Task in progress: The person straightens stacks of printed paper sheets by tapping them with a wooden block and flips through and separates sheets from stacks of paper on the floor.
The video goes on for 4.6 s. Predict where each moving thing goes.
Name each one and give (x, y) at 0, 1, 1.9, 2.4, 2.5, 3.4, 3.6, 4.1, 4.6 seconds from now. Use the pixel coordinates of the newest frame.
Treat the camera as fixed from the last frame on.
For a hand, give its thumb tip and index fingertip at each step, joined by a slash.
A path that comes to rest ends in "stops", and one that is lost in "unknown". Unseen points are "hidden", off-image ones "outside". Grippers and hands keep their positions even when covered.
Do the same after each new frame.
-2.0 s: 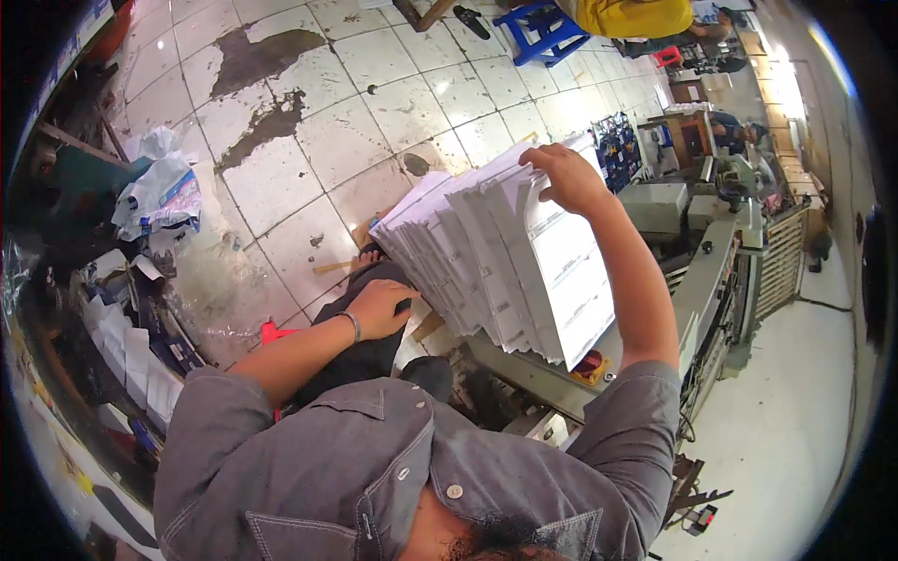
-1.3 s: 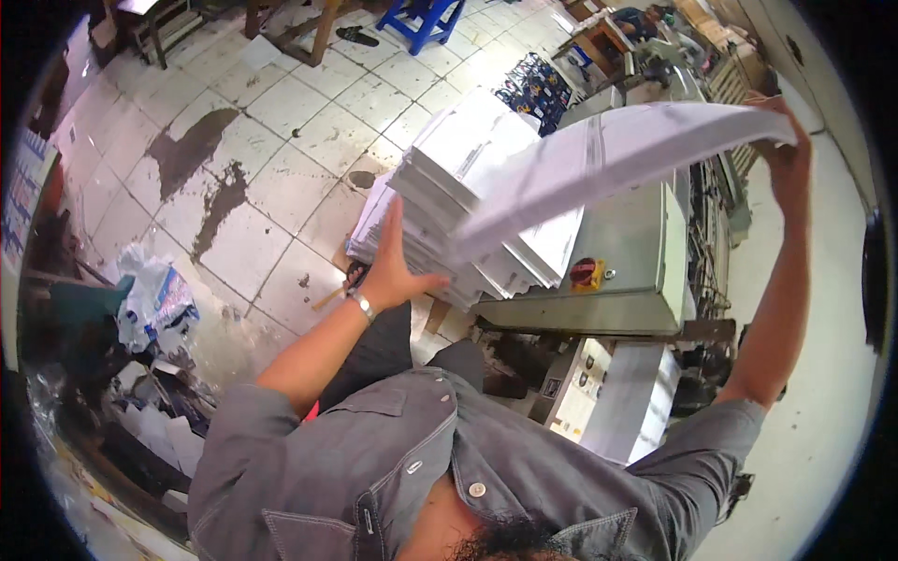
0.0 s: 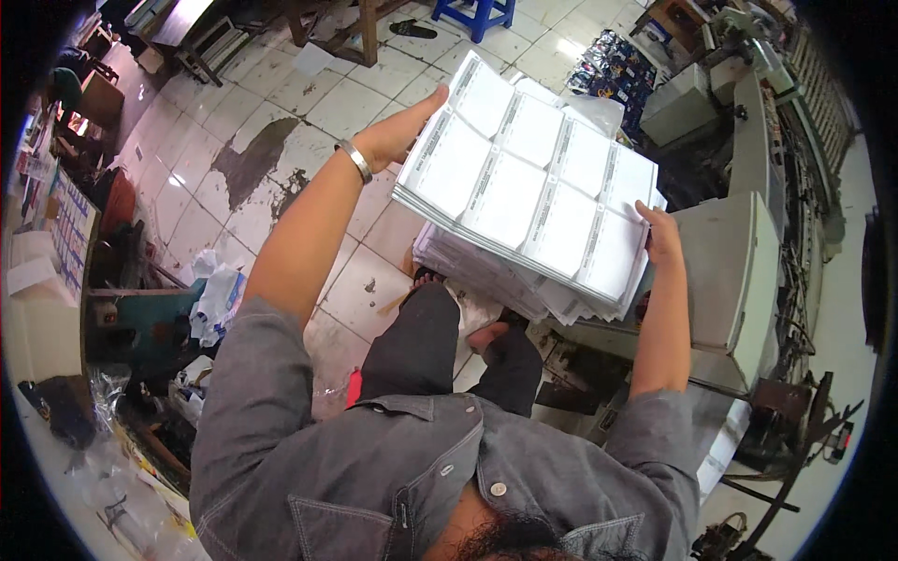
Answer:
bundle of white printed paper sheets: (540, 180) (560, 192) (630, 182) (634, 181) (638, 180) (616, 175) (613, 181) (632, 176) (638, 171)
left hand: (447, 86)/(459, 108) (491, 137)/(457, 135) (503, 79)/(504, 63) (518, 71)/(510, 65) (526, 66)/(515, 69) (502, 92)/(496, 56) (492, 94)/(488, 65) (521, 75)/(516, 57) (529, 87)/(519, 65)
right hand: (638, 200)/(638, 200) (650, 195)/(663, 199) (728, 244)/(727, 231) (723, 250)/(724, 234) (730, 253)/(727, 239) (712, 261)/(723, 237) (705, 271)/(716, 250) (716, 257)/(722, 243) (709, 255)/(722, 239)

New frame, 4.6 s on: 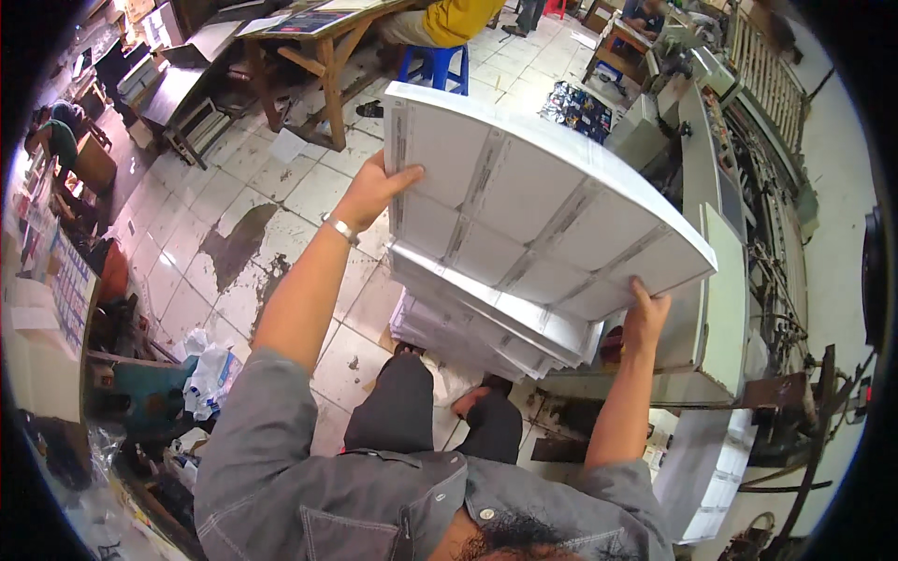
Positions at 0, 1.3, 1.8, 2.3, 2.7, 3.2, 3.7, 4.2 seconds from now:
bundle of white printed paper sheets: (536, 219) (547, 232) (547, 235) (552, 237) (558, 236) (553, 235) (537, 233) (492, 267)
left hand: (420, 170)/(416, 151) (404, 129)/(381, 44) (426, 192)/(419, 166) (421, 185)/(416, 168) (407, 194)/(406, 180) (417, 194)/(414, 172) (411, 189)/(409, 167) (414, 209)/(395, 211)
right hand: (634, 277)/(649, 257) (646, 289)/(652, 283) (629, 288)/(643, 272) (642, 288)/(654, 276) (644, 287)/(651, 278) (636, 289)/(646, 274) (626, 291)/(638, 278) (582, 292)/(587, 285)

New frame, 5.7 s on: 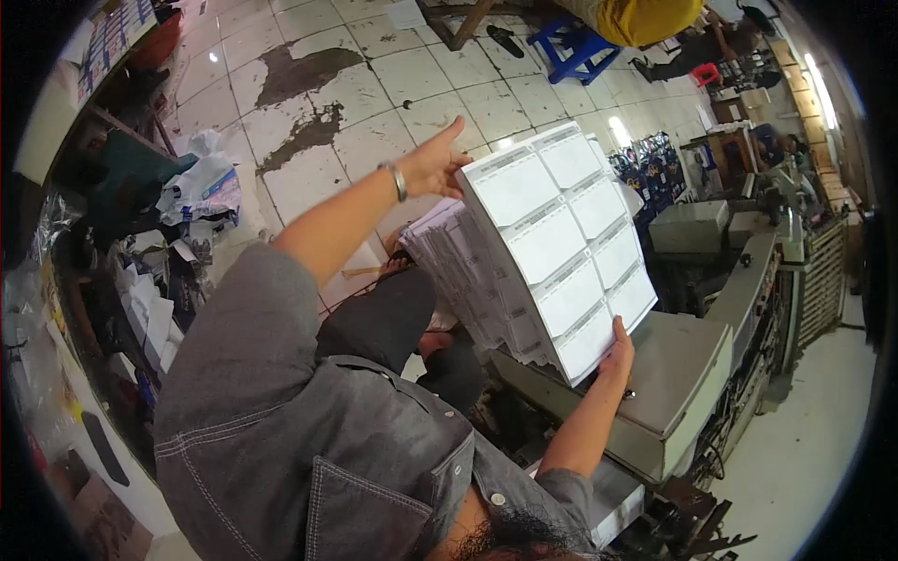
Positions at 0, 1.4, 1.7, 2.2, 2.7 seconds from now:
bundle of white printed paper sheets: (572, 241) (626, 304) (647, 514) outside outside
left hand: (467, 119)/(479, 169) (539, 137)/(560, 149) (648, 346)/(678, 359) outside (612, 556)/(606, 558)
right hand: (615, 314)/(610, 312) (660, 386)/(656, 376) outside outside outside

